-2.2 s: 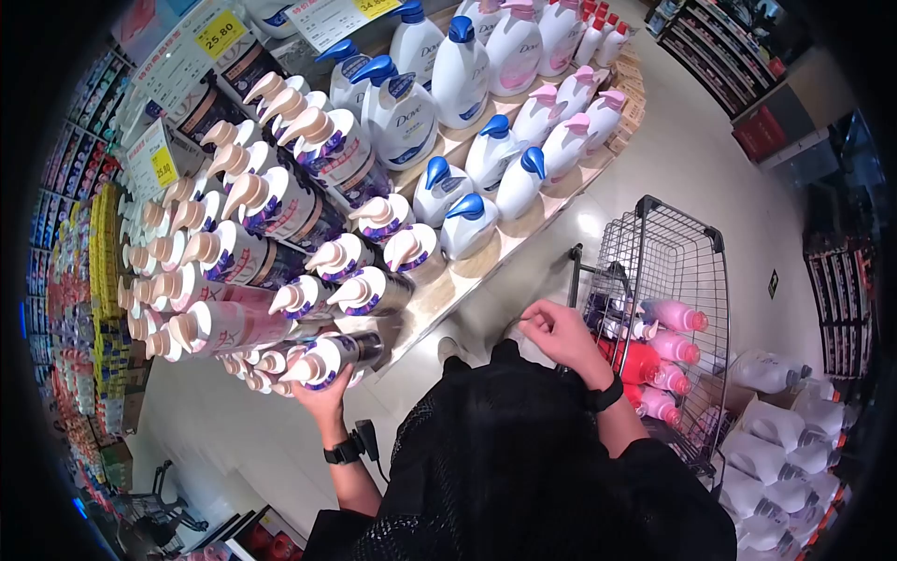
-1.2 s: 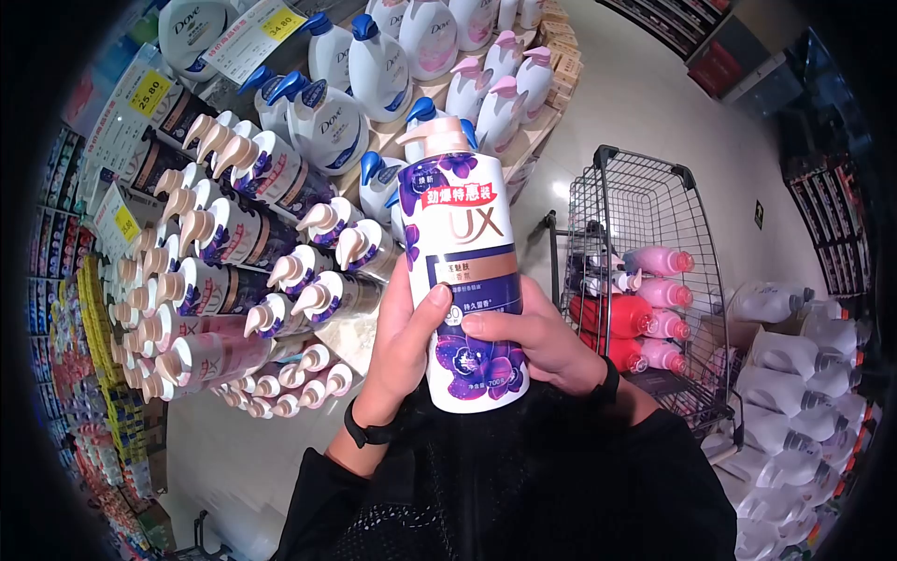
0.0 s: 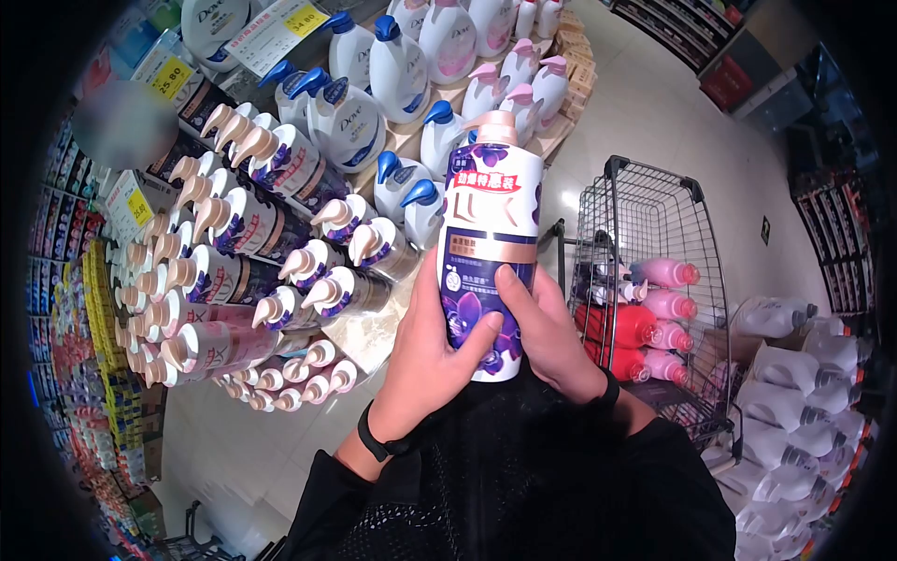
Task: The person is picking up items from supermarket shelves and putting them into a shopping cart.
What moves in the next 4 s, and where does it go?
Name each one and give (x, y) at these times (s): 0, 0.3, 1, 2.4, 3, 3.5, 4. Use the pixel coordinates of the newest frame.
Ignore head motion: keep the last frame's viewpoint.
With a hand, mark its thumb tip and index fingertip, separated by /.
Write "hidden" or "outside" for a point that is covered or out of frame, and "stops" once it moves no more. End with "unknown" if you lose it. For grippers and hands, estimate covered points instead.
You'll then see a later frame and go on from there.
white and purple LUX pump bottle: (488, 255) (424, 265) (415, 236) (690, 212) (646, 251) (656, 247) (682, 293)
left hand: (506, 325)/(440, 248) (404, 341)/(450, 256) (431, 334)/(430, 265) (521, 263)/(521, 227) (607, 278)/(615, 259) (617, 303)/(641, 286) (615, 358)/(627, 349)
right hand: (501, 266)/(479, 255) (481, 359)/(469, 290) (516, 301)/(538, 231) (688, 213)/(701, 222) (649, 254)/(643, 260) (656, 248)/(647, 252) (710, 359)/(706, 362)

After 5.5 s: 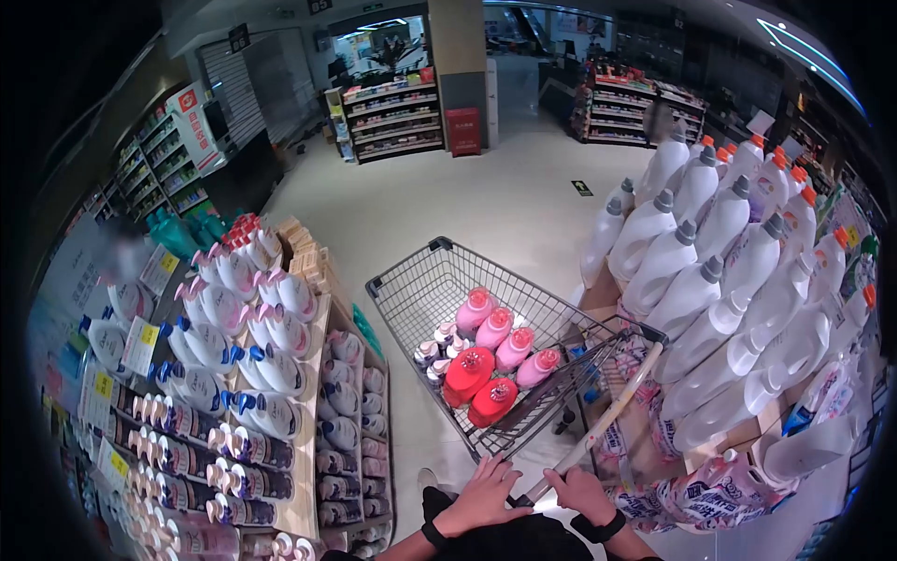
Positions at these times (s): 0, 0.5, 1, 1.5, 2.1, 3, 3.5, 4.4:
wire shopping cart: (502, 358) (479, 340) (465, 320) (460, 303) (433, 275) (425, 253) (430, 246) (430, 232)
left hand: (529, 505)/(518, 472) (493, 491)/(489, 482) (455, 461)/(455, 450) (431, 415)/(429, 407) (413, 352)/(414, 341) (444, 289)/(440, 283) (445, 241)/(442, 237) (426, 211)/(421, 207)
right hand: (544, 472)/(561, 487) (569, 421)/(574, 421) (538, 379)/(541, 387) (511, 337)/(516, 344) (483, 285)/(487, 291) (486, 232)/(489, 234) (472, 243)/(498, 228) (489, 185)/(495, 170)

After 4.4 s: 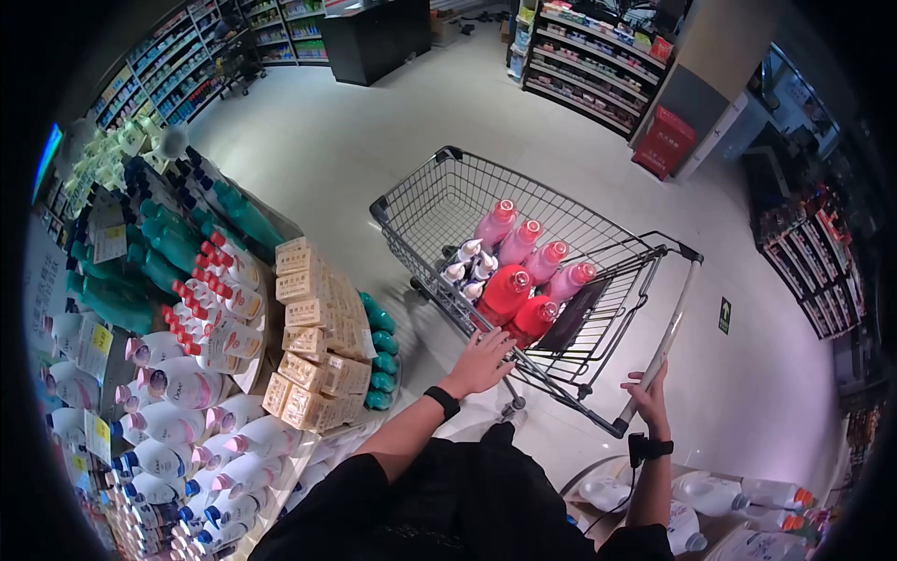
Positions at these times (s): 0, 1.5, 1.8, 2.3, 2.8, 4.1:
wire shopping cart: (530, 273) (505, 223) (492, 226) stops
wrapped yellow laundry soap bar: hidden hidden hidden (293, 324) (298, 354) (293, 345)
left hand: (512, 365)/(511, 340) (492, 276)/(502, 243) (489, 276)/(499, 243) (488, 262)/(486, 250) (308, 339)/(269, 336) (238, 352)/(262, 307)
right hand: (630, 386)/(662, 352) (646, 276)/(653, 283) (644, 268)/(656, 273) (498, 236)/(501, 229) (484, 249)/(493, 249) (408, 255)/(401, 249)

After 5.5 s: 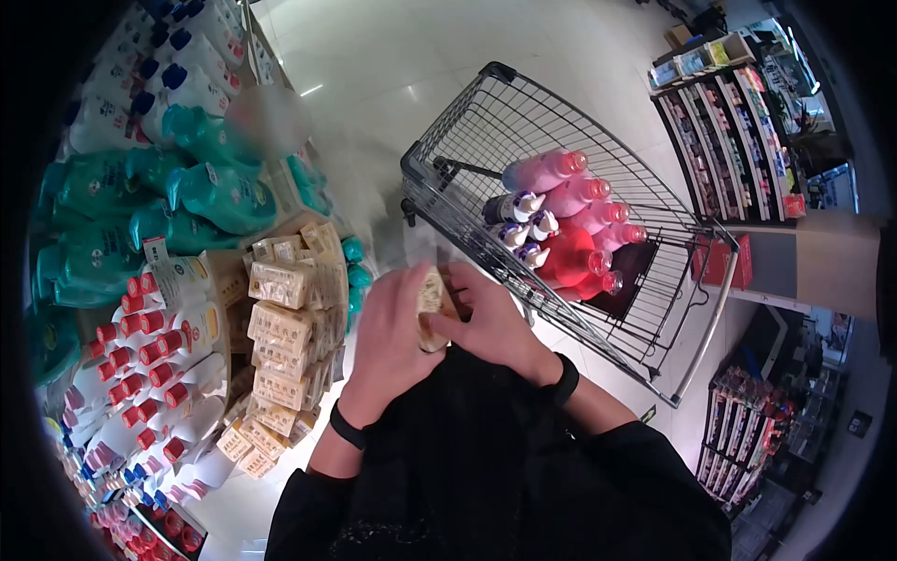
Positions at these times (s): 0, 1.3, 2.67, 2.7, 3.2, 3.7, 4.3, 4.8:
wrapped yellow laundry soap bar: (435, 306) (463, 232) hidden hidden hidden hidden (465, 223) (465, 223)
wrapped yellow laundry soap bar: (280, 330) (283, 342) (373, 361) (375, 365) (387, 368) (409, 345) (498, 192) (469, 208)
left hand: (441, 339)/(435, 264) (309, 324)/(258, 291) (408, 410)/(295, 356) (413, 416)/(290, 365) (406, 406)/(325, 345) (440, 388)/(337, 319) (374, 304)/(330, 271) (315, 294)/(266, 267)
right hand: (428, 322)/(442, 279) (459, 235)/(461, 213) (388, 372)/(350, 349) (390, 373)/(352, 358) (391, 351)/(357, 368) (423, 314)/(376, 334) (507, 183)/(496, 180) (466, 214)/(464, 205)

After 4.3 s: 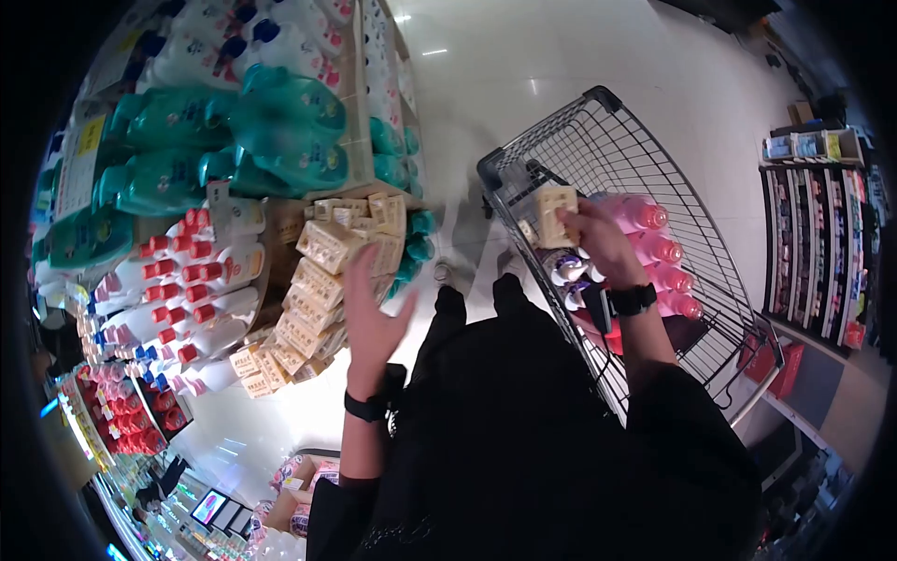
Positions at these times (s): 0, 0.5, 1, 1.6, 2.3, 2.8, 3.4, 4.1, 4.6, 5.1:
wrapped yellow laundry soap bar: (556, 216) (538, 218) (522, 239) stops
wrapped yellow laundry soap bar: (329, 245) (330, 243) (320, 252) (330, 280) (367, 426) (367, 413) (425, 358) (433, 365) (428, 321) (527, 229)
left hand: (397, 291)/(365, 252) (355, 262)/(316, 228) (344, 258)/(308, 223) (355, 310)/(291, 256) (306, 492)/(339, 339) (328, 478)/(341, 318) (439, 425)/(318, 285) (246, 400)/(334, 256) (452, 388)/(410, 238) (498, 322)/(439, 207)
right hand: (565, 211)/(559, 203) (532, 222)/(534, 212) (529, 239)/(533, 234) (557, 219)/(548, 212) (378, 456)/(353, 402) (384, 418)/(365, 389) (460, 297)/(388, 322) (475, 305)/(403, 323) (482, 305)/(459, 279) (533, 227)/(521, 217)

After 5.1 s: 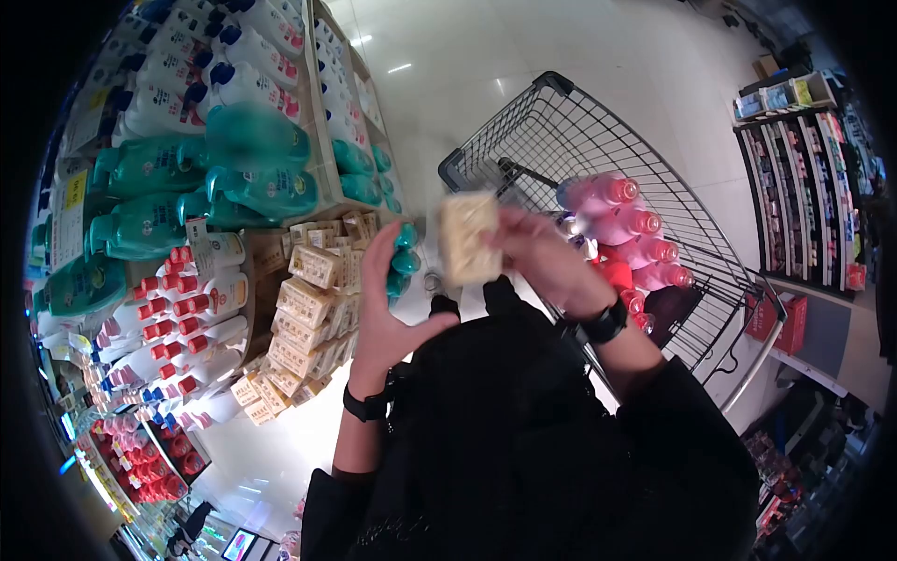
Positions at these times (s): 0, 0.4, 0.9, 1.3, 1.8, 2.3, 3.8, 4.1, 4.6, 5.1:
wrapped yellow laundry soap bar: (469, 237) (531, 201) (513, 204) (512, 210) (507, 230) stops
wrapped yellow laundry soap bar: (304, 302) (307, 313) (302, 325) (300, 321) (302, 313) (312, 324) (506, 288) (504, 318) (502, 322) (482, 329)
left hand: (460, 330)/(389, 229) (341, 295)/(313, 274) (329, 306)/(300, 292) (326, 291)/(294, 276) (331, 289)/(294, 263) (326, 331)/(277, 295) (489, 356)/(478, 268) (496, 396)/(502, 280) (485, 391)/(486, 263) (466, 356)/(450, 329)
right hand: (483, 234)/(471, 226) (528, 205)/(533, 200) (517, 209)/(514, 202) (513, 217)/(516, 213) (511, 241)/(519, 233) (520, 212)/(519, 212) (522, 341)/(511, 302) (590, 353)/(567, 316) (557, 368)/(563, 321) (533, 408)/(543, 410)

